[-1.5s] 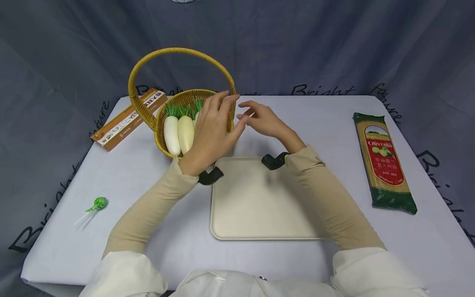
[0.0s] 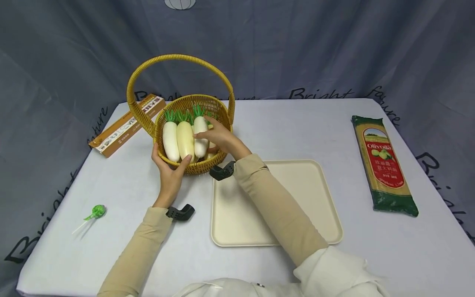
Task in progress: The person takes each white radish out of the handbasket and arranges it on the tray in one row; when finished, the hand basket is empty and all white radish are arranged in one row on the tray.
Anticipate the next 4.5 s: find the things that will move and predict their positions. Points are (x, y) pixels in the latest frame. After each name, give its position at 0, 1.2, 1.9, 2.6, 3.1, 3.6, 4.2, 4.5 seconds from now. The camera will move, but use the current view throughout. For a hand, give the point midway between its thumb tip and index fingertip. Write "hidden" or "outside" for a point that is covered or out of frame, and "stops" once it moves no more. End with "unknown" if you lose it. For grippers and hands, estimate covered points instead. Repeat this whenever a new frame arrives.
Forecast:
white radish with green top: (200, 134) (202, 131) (218, 155) (227, 209) (223, 212) stops
right hand: (203, 124) (207, 124) (226, 149) (234, 204) (230, 209) (231, 211) (240, 198) (245, 183)

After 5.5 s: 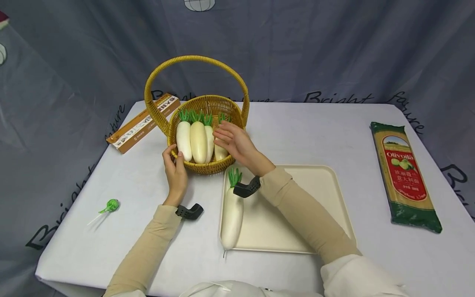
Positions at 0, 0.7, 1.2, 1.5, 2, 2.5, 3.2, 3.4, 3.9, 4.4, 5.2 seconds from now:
long cream radish with green top: (198, 142) (198, 142) (196, 142) (196, 142) (196, 142) (197, 139) (206, 136) (210, 138) (245, 178) (257, 209) (251, 219)
right hand: (226, 122) (207, 126) (206, 131) (205, 133) (204, 131) (204, 131) (215, 129) (219, 132) (252, 175) (263, 208) (259, 218)

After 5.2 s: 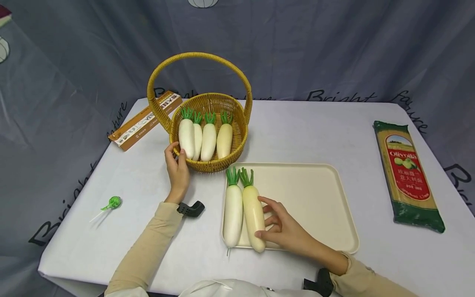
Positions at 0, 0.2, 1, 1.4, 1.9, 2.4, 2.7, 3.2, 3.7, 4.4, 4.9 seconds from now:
right hand: (262, 216) (262, 215) (270, 211) (284, 181) (259, 130) (234, 108) (229, 115) (226, 128) (225, 131) (228, 131) (224, 121)

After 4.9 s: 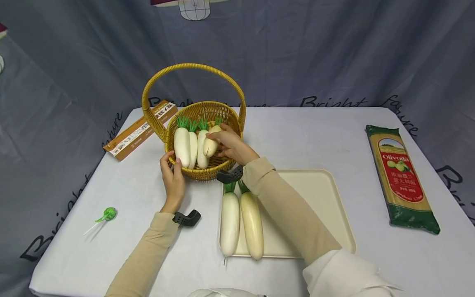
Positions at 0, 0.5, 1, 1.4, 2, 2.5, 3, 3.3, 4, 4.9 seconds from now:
plump cream radish with green top: (212, 141) (211, 139) (221, 153) (249, 173) (276, 218) (270, 221) (270, 222) (274, 222) (275, 228) (275, 228)
right hand: (218, 128) (217, 125) (226, 140) (251, 164) (274, 210) (271, 214) (273, 213) (279, 206) (294, 185) (222, 129)

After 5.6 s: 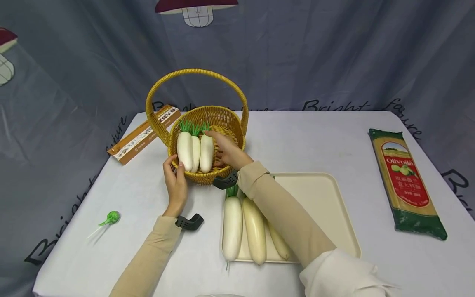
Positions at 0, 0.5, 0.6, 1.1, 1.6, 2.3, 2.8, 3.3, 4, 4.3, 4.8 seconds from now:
white radish with green top: (206, 153) (206, 152) (204, 151) (203, 149) (203, 146) (199, 143) (218, 142) (267, 173) (302, 222) (294, 221) (292, 201)
right hand: (216, 134) (207, 146) (206, 147) (207, 147) (207, 137) (204, 133) (225, 133) (271, 167) (303, 216) (304, 215) (304, 208)

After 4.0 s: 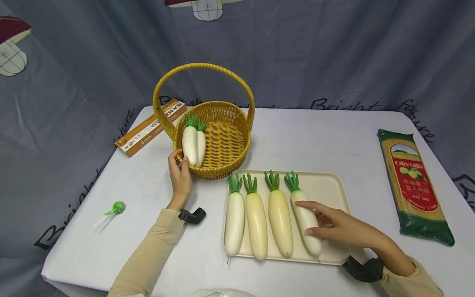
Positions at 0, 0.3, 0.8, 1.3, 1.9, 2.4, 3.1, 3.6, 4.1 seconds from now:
white radish with green top: (306, 221) (298, 220) (296, 200) stops
right hand: (307, 216) (307, 214) (308, 208) (296, 172) (226, 143) (205, 131) (201, 133) (198, 137) (197, 141)

